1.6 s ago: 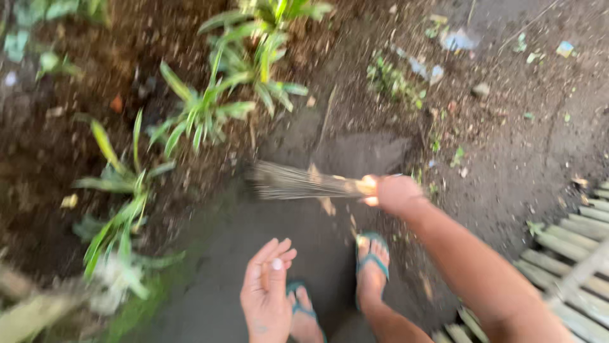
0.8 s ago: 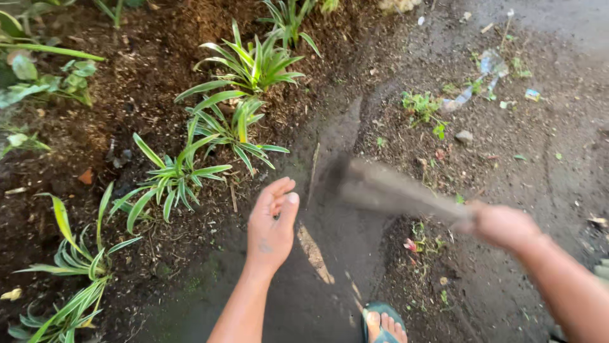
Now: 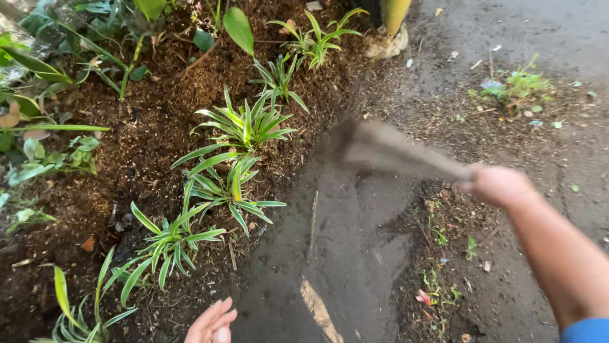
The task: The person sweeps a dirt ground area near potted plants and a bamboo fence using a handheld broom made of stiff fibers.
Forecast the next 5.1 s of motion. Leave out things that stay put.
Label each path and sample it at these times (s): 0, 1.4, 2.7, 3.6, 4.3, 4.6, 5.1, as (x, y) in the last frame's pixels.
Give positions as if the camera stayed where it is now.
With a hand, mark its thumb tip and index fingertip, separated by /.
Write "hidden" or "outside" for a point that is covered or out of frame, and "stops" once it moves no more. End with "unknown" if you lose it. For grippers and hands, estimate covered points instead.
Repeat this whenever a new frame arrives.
stiff-fiber hand broom: (409, 157) (462, 114) (424, 179) (426, 129) (400, 238) (515, 156) outside
left hand: (226, 323)/(219, 301) (258, 310)/(254, 291) (266, 313)/(261, 297) (272, 318)/(266, 304) (288, 291)/(283, 274) (319, 273)/(317, 255) outside
right hand: (454, 190)/(468, 180) (457, 150)/(473, 148) (468, 214)/(484, 208) (454, 168)/(472, 162) (470, 257)/(479, 249) (522, 213)/(550, 213) outside

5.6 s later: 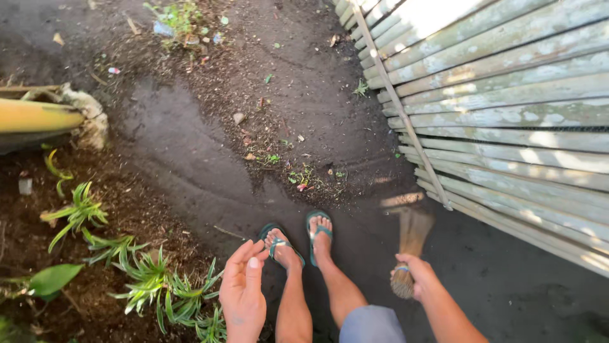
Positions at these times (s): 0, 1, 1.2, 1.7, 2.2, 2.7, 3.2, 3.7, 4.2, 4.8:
stiff-fiber hand broom: (411, 246) (378, 224) (388, 234) (290, 136) (315, 187) (339, 221) (230, 151) (380, 275) (319, 230) (314, 199)
left hand: (256, 262)/(253, 244) (285, 209)/(282, 199) (273, 220)/(271, 209) (215, 215)/(214, 207) (211, 215)/(212, 206) (202, 197)/(205, 188) (199, 211)/(202, 198) (241, 199)/(241, 189) (279, 209)/(277, 197) (348, 221)/(345, 209)
right hand: (398, 253)/(398, 258) (367, 244)/(370, 242) (367, 232)/(368, 235) (274, 183)/(287, 176) (290, 201)/(292, 206) (317, 242)/(318, 244) (215, 186)/(222, 182) (354, 277)/(355, 282) (298, 259)/(316, 252) (312, 230)/(314, 227)

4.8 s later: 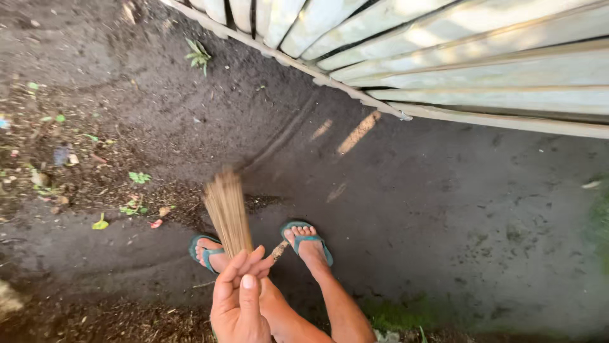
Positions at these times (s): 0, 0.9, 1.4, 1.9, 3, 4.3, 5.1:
stiff-fiber hand broom: (233, 229) (297, 212) (81, 148) (231, 193) (18, 292) (258, 234) (137, 193)
small grey stone: (39, 177) (39, 177) (39, 177) (39, 177) (18, 191) hidden outside
left hand: (247, 276)/(242, 255) (178, 306)/(176, 283) outside/(104, 334) outside outside outside (219, 334)/(217, 324)
right hand: (248, 271)/(257, 254) (280, 249)/(292, 243) (104, 197)/(118, 179) (208, 216)/(215, 214) (20, 342)/(37, 327) (251, 205)/(238, 193) (154, 174)/(138, 147)

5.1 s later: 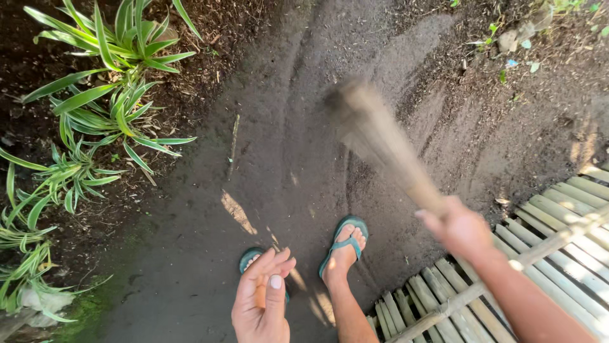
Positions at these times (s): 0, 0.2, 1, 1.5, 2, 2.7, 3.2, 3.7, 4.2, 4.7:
stiff-fiber hand broom: (395, 157) (323, 194) (345, 117) (335, 171) (530, 80) (528, 159) (532, 80) (353, 110) outside outside
left hand: (275, 276)/(271, 254) (275, 271)/(269, 251) (259, 276)/(255, 257) (247, 284)/(244, 263) (247, 287)/(245, 263) (263, 299)/(258, 272) (278, 303)/(271, 277) (360, 213)/(347, 181) (433, 73)/(419, 57) (449, 46)/(434, 32)
right hand: (422, 215)/(444, 207) (373, 209)/(390, 197) (399, 147)/(418, 137) (379, 199)/(395, 186) (500, 140)/(534, 144) (562, 222)/(572, 211) (543, 155)/(575, 149) (404, 140)/(414, 123) outside (585, 1)/outside

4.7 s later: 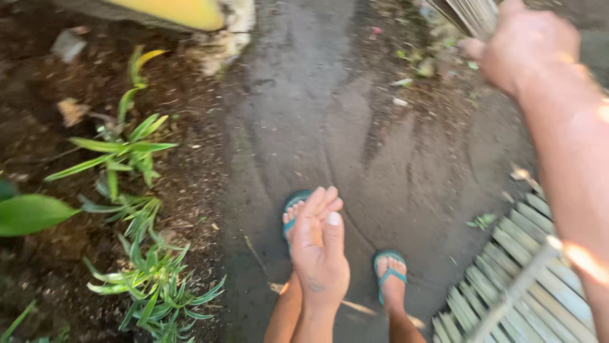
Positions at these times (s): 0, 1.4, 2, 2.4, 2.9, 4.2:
stiff-fiber hand broom: (471, 14) (370, 255) (422, 167) (401, 217) (437, 218) (418, 166)
left hand: (334, 218)/(324, 194) (234, 249)/(199, 203) (271, 186)/(248, 134) (357, 189)/(334, 138) outside/(588, 21) outside
right hand: (454, 56)/(499, 39) (348, 242)/(345, 244) (398, 198)/(378, 210) (374, 201)/(367, 203) (422, 262)/(408, 251) (393, 145)/(388, 148)

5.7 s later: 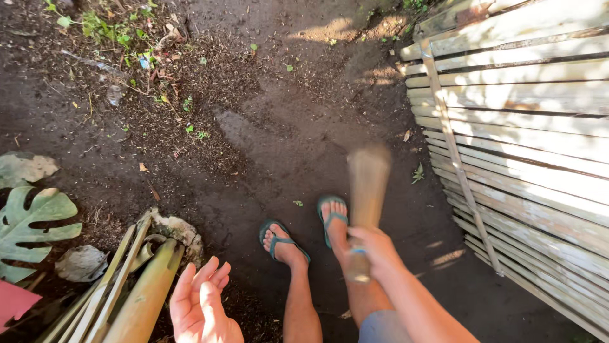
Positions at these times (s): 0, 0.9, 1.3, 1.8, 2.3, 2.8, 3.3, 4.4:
stiff-fiber hand broom: (365, 210) (391, 78) (348, 112) (269, 87) (302, 150) (305, 131) (335, 198) (204, 94)
left hand: (205, 280)/(189, 269) (315, 216)/(304, 198) (346, 173)/(323, 167) (249, 130)/(250, 134) (279, 189)/(278, 189) (349, 211)/(330, 205) (302, 189)/(293, 181) (151, 229)/(139, 221)
right hand: (353, 231)/(352, 227) (367, 115)/(374, 121) (338, 169)/(342, 164) (244, 125)/(245, 132) (277, 174)/(281, 180) (324, 183)/(318, 171) (349, 192)/(344, 177) (244, 97)/(247, 77)

